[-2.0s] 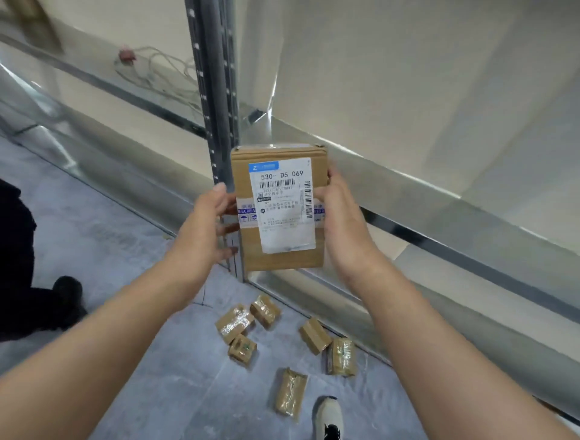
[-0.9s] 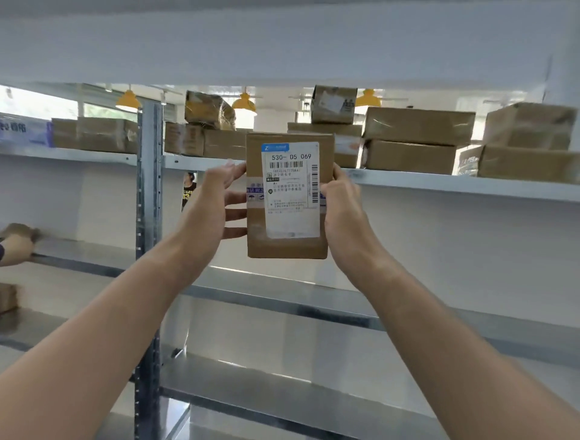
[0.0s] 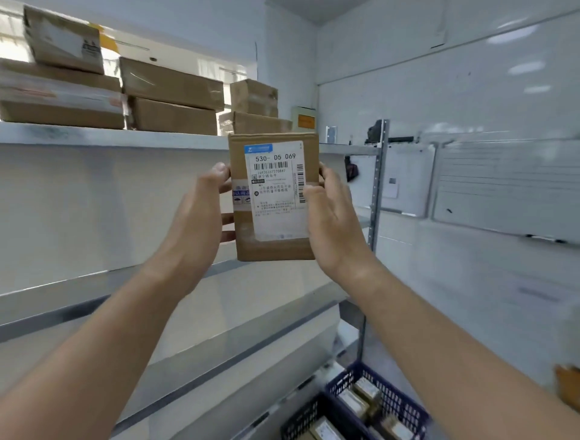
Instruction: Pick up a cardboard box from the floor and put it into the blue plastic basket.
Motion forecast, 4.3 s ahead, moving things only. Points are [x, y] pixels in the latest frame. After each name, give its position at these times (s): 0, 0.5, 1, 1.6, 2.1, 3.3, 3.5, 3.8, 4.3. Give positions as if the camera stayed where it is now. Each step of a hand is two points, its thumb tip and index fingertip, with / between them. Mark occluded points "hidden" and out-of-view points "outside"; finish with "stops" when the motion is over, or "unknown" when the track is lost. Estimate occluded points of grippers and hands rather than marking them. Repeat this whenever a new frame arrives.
cardboard box with blue-logo shipping label: [275, 197] [448, 277] [468, 336] [430, 337] [453, 321] [407, 354] [402, 372] [398, 402] [398, 417]
left hand: [214, 159]/[256, 163] [373, 229]/[409, 236] [410, 301]/[432, 306] [397, 316]/[409, 322] [423, 311]/[432, 315] [394, 346]/[402, 346] [389, 367]/[396, 366] [386, 398]/[392, 396] [387, 412]/[393, 409]
right hand: [307, 179]/[299, 164] [443, 252]/[431, 231] [473, 323]/[458, 308] [447, 333]/[438, 319] [458, 317]/[449, 309] [412, 349]/[409, 348] [406, 361]/[401, 364] [401, 390]/[394, 389] [401, 408]/[397, 408]

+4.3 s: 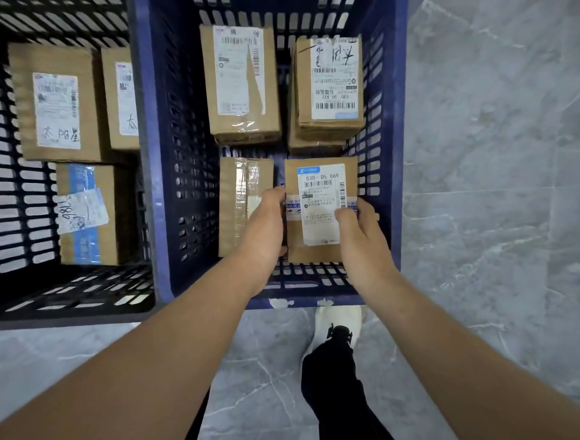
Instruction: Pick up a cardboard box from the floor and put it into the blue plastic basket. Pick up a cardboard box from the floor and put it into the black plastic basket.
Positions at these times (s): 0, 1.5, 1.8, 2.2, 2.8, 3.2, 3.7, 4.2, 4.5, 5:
cardboard box with blue-logo shipping label: [321, 210] outside outside outside hidden hidden hidden hidden hidden hidden

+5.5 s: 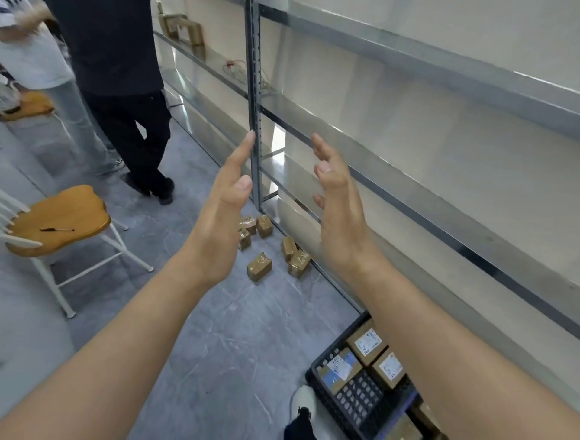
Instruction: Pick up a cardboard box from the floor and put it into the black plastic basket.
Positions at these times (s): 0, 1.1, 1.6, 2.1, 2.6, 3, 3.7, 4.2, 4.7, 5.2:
cardboard box marked 7786, label A83: [299, 263] [299, 263] [299, 263] [299, 263] [302, 262] [301, 261] [297, 234] [299, 210] [303, 157] [315, 82]
left hand: [247, 175]/[254, 135] [270, 167]/[273, 162] [284, 213]/[287, 211] [287, 232]/[291, 233] [291, 250]/[295, 259] [289, 245]/[295, 254] [289, 215]/[295, 222] [287, 187]/[294, 196] [287, 131]/[295, 141] [292, 46]/[301, 60]
right hand: [319, 161]/[313, 128] [292, 169]/[292, 164] [295, 215]/[296, 213] [296, 240]/[296, 240] [302, 258]/[303, 258] [300, 253]/[307, 257] [307, 228]/[301, 236] [305, 204]/[303, 204] [310, 153]/[312, 151] [317, 67]/[328, 68]

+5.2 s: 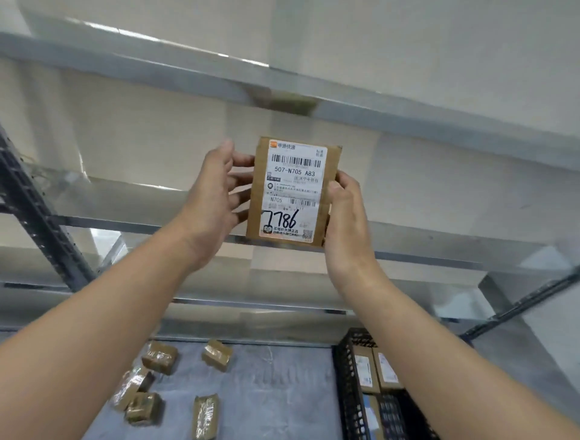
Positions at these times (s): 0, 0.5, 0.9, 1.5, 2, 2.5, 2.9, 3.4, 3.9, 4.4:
cardboard box marked 7786, label A83: [293, 191] outside hidden hidden hidden outside outside [556, 339] [459, 381] [419, 407]
right hand: [333, 180]/[323, 167] outside unknown

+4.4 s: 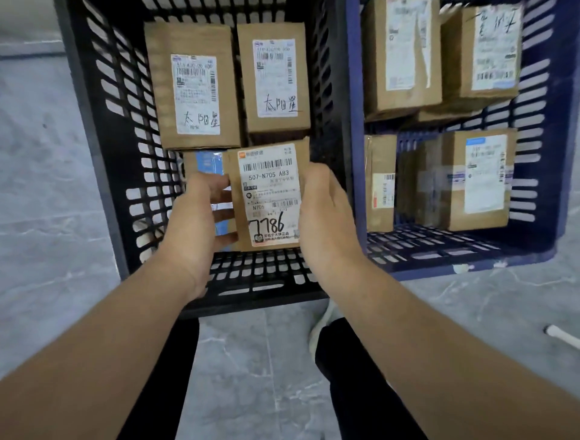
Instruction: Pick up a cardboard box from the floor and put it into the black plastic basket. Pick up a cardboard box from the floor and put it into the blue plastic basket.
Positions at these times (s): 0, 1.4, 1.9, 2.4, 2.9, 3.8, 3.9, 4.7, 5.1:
cardboard box marked 7786, label A83: [269, 195] [280, 212] [280, 212] [280, 212] hidden hidden hidden hidden hidden
left hand: [215, 178]/[249, 183] [214, 52]/[249, 26] unknown
right hand: [312, 164]/[283, 175] [280, 85]/[298, 60] unknown

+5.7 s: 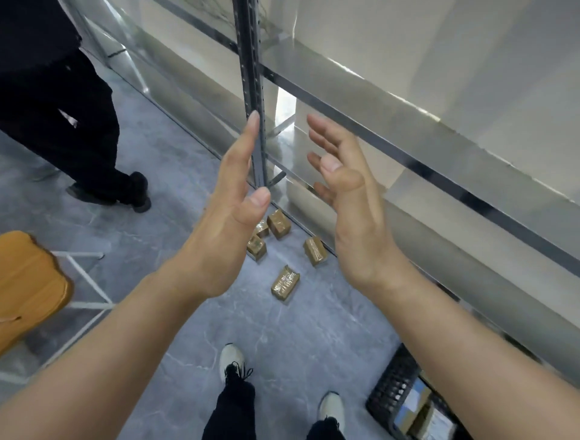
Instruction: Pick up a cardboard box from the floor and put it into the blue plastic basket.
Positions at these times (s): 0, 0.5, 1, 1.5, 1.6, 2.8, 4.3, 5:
cardboard box marked 7786, label 094: [285, 283] [285, 283] [285, 283] [286, 284] [288, 286] [303, 244] outside hidden
left hand: [270, 172]/[257, 111] [282, 195]/[278, 177] [279, 240]/[281, 230] [283, 263]/[284, 263] [283, 265]/[285, 270] [284, 219]/[294, 226] outside unknown
right hand: [328, 157]/[312, 114] [296, 201]/[294, 186] [287, 249]/[287, 239] [292, 271]/[297, 270] [295, 274]/[301, 274] [314, 239]/[319, 236] outside unknown

